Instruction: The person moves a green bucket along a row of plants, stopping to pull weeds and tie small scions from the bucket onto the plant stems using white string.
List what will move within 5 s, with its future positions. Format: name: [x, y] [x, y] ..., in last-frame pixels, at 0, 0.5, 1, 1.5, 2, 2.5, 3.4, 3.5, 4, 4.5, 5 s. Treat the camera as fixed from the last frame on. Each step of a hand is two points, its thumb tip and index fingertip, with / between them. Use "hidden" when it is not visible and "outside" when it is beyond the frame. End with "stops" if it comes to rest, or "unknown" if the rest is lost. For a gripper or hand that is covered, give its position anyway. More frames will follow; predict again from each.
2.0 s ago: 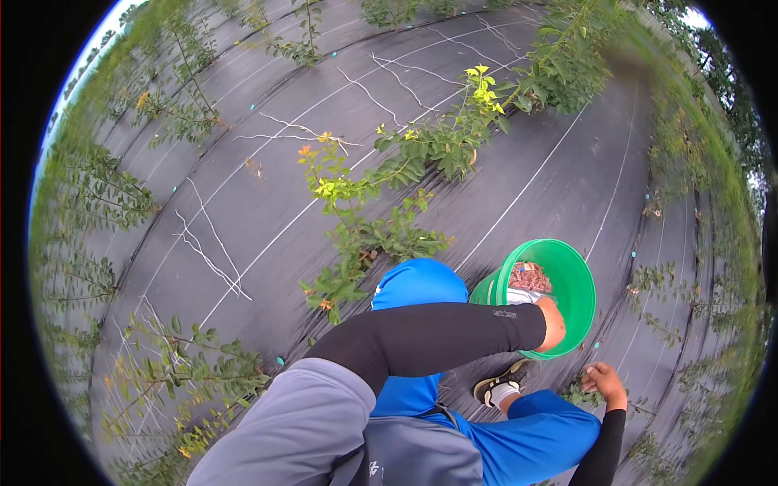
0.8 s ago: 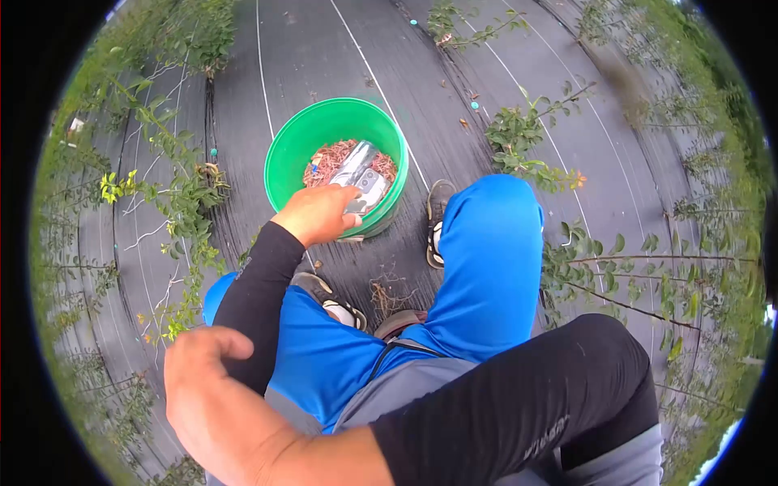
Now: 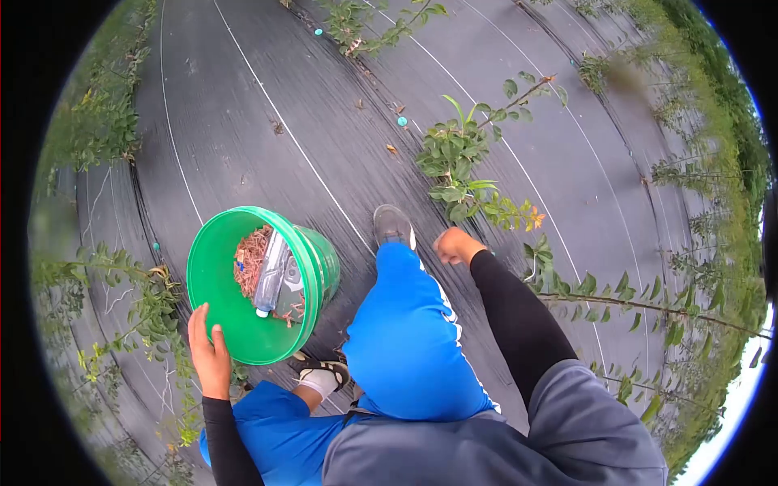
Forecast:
green grassy weed: [462, 122] [462, 122] [467, 134] [463, 141] [483, 199] [473, 286] [587, 176] stops
white tie string: hidden [534, 265] [534, 265] [534, 265] [534, 265] [534, 265] hidden hidden hidden [497, 286] [475, 302]
right hand: [442, 241]/[441, 241] [452, 200]/[460, 187] [463, 184]/[458, 177] [450, 186]/[449, 188] [468, 208]/[470, 204] [451, 287]/[453, 290] [545, 275]/[548, 281] [552, 272]/[552, 278] [557, 252]/[557, 250] [526, 252]/[529, 252] [444, 309]/[445, 308]

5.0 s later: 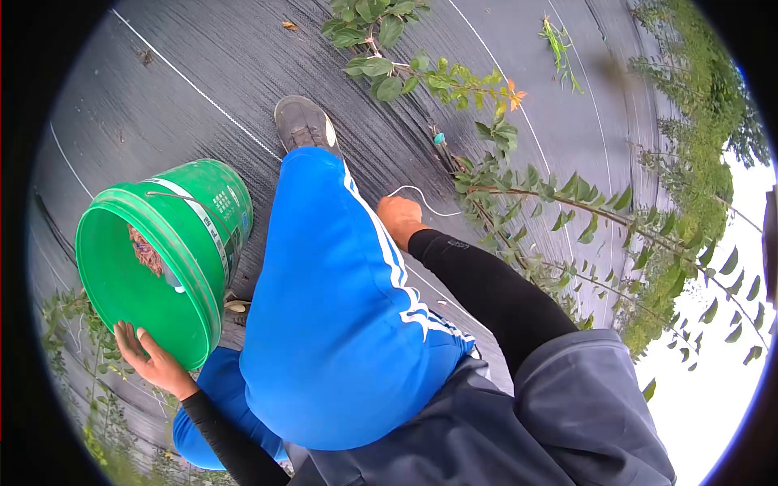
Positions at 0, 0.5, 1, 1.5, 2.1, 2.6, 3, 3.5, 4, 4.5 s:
white tie string: [425, 203] [456, 248] hidden hidden [525, 73] [490, 72] [470, 72] [562, 175] [601, 223] [601, 223]
left hand: [136, 334]/[117, 324] [142, 342]/[118, 336] [140, 344]/[118, 337] [136, 341]/[115, 334] [137, 338]/[115, 331] [138, 339]/[115, 331] [137, 333]/[116, 324] [135, 339]/[113, 330] [142, 342]/[119, 333] [167, 359]/[141, 349]
right hand: [386, 218]/[388, 215] [441, 315]/[443, 310] [375, 290]/[378, 279] [539, 68]/[535, 73] [550, 37]/[547, 40] [510, 18]/[495, 32] [478, 4]/[470, 11] [631, 180]/[615, 184] unknown

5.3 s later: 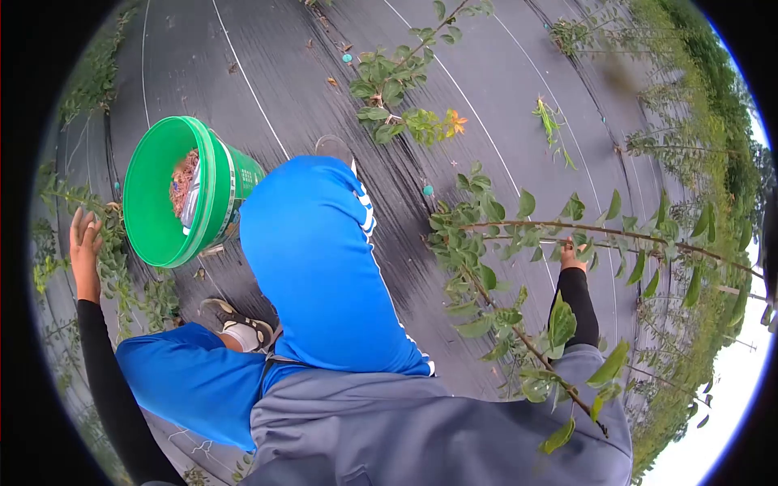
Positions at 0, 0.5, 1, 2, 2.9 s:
white tie string: [541, 241] [504, 337] [463, 371] [406, 357] [209, 260]
left hand: [85, 225]/[81, 208] [98, 191]/[100, 160] [96, 229]/[98, 189] [101, 241]/[103, 199] [83, 238]/[102, 208]
right hand: [580, 237]/[577, 236] [538, 350]/[531, 341] [488, 382]/[489, 362] [426, 378]/[425, 376] [411, 401]/[413, 400]

